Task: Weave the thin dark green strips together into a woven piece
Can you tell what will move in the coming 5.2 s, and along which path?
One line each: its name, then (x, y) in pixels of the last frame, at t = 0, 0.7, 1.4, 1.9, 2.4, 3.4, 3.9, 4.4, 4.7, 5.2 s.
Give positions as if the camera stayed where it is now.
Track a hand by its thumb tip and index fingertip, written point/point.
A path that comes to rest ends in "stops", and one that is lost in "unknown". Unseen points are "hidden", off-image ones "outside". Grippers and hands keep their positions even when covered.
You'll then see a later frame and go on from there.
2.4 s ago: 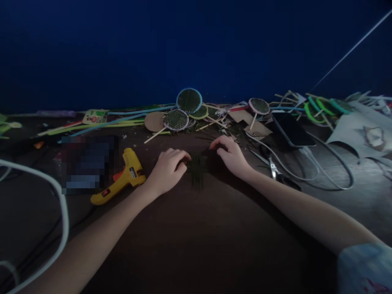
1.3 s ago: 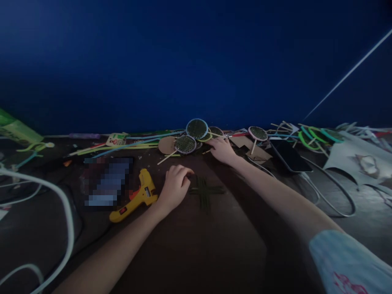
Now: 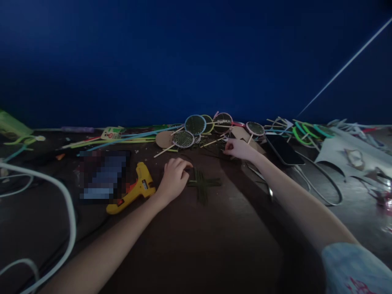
thin dark green strip: (222, 151) (209, 166) (203, 175) (207, 164) (206, 164) (207, 165) (203, 172) (202, 174) stops
left hand: (182, 172)/(191, 170) (182, 162)/(188, 161) (193, 172)/(192, 176) (199, 178)/(196, 172) (200, 179)/(196, 171) (199, 180)/(195, 172) (199, 180)/(196, 172) (199, 181)/(198, 171) stops
right hand: (224, 153)/(227, 152) (213, 166)/(212, 166) (206, 175)/(205, 175) (209, 162)/(210, 163) (209, 161)/(209, 162) (209, 163)/(210, 164) (206, 173)/(209, 174) (205, 175)/(210, 176) (206, 176)/(211, 178) (207, 178)/(212, 180)

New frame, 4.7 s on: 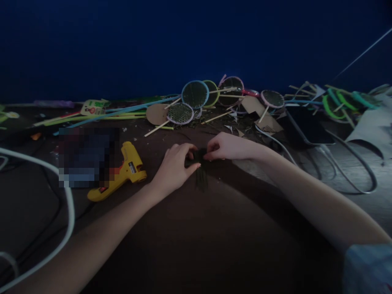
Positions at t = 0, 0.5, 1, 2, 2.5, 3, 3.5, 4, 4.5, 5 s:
left hand: (197, 165)/(196, 153) (197, 165)/(197, 154) (197, 165)/(198, 156) (197, 166)/(198, 158) (197, 166)/(199, 157) (193, 163)/(196, 161) (196, 159)/(196, 161) (191, 161)/(195, 164) stops
right hand: (205, 159)/(211, 161) (206, 160)/(212, 163) (207, 160)/(213, 164) (205, 160)/(213, 161) (205, 160)/(212, 160) (203, 154)/(213, 159) (194, 154)/(195, 157) (202, 152)/(198, 142) (203, 156)/(198, 146) (203, 156)/(198, 147)

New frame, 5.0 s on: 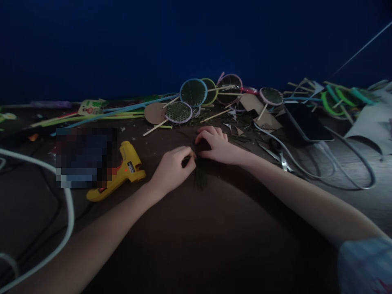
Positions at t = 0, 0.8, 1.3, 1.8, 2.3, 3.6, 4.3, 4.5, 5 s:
left hand: (191, 159)/(193, 164) (191, 159)/(194, 163) (190, 159)/(194, 163) (190, 159)/(194, 163) (190, 159)/(193, 163) (197, 165)/(196, 162) (196, 164)/(198, 162) (197, 165)/(198, 161) (197, 167)/(198, 156)
right hand: (202, 155)/(197, 146) (200, 155)/(199, 151) (200, 154)/(200, 151) (201, 153)/(199, 151) (199, 152)/(199, 153) (198, 149)/(201, 149) (200, 145)/(212, 146) (201, 156)/(218, 158) (204, 158)/(216, 158)

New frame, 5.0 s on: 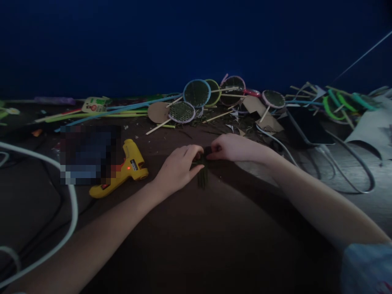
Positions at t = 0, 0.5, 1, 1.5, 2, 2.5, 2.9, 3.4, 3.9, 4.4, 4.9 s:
left hand: (200, 166)/(201, 156) (200, 166)/(200, 160) (201, 166)/(200, 162) (198, 159)/(200, 162) (198, 158)/(201, 162) (198, 158)/(201, 162) (198, 158)/(201, 163) (197, 158)/(201, 163) (198, 158)/(201, 162) (197, 159)/(199, 163) (201, 165)/(204, 160)
right hand: (206, 158)/(219, 159) (206, 159)/(218, 159) (205, 154)/(216, 157) (197, 154)/(201, 156) (205, 151)/(204, 149) (206, 151)/(205, 150) (205, 151)/(205, 150) (206, 151)/(205, 150) (206, 155)/(205, 151) (208, 158)/(206, 158) (204, 144)/(209, 146)

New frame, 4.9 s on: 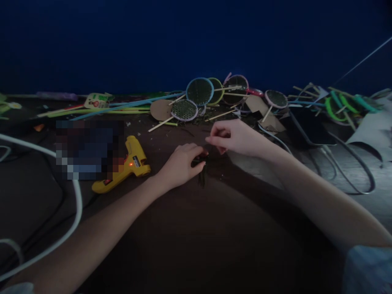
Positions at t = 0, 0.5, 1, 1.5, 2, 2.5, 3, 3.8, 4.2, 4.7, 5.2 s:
right hand: (207, 141)/(212, 144) (212, 156)/(222, 157) (211, 155)/(218, 154) (210, 151)/(216, 148) (208, 155)/(216, 150) (208, 156)/(215, 151) (208, 159)/(215, 151) (209, 164)/(215, 152) (208, 163)/(216, 152) (211, 166)/(216, 153) (210, 156)/(216, 152)

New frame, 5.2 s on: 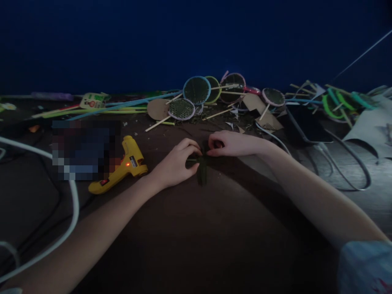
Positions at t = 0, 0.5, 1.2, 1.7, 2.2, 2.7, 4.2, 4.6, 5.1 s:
woven piece of dark green strips: (202, 163) (203, 162) (202, 162) (202, 162) (204, 163) (204, 163) (208, 174) (206, 176) (203, 170)
thin dark green strip: hidden hidden hidden hidden hidden (218, 128) (226, 150) (211, 160) (212, 157)
left hand: (197, 163)/(200, 159) (197, 163)/(200, 157) (198, 163)/(201, 158) (197, 161)/(201, 159) (202, 167)/(208, 167) (195, 169)/(204, 171) (196, 188)/(205, 182) (201, 196)/(213, 188) (190, 185)/(200, 176)
right hand: (207, 155)/(213, 151) (208, 157)/(213, 152) (208, 156)/(213, 151) (208, 157)/(213, 151) (228, 118)/(226, 120) (220, 127)/(221, 127) (230, 147)/(232, 149) (216, 152)/(218, 152) (217, 147)/(218, 147)

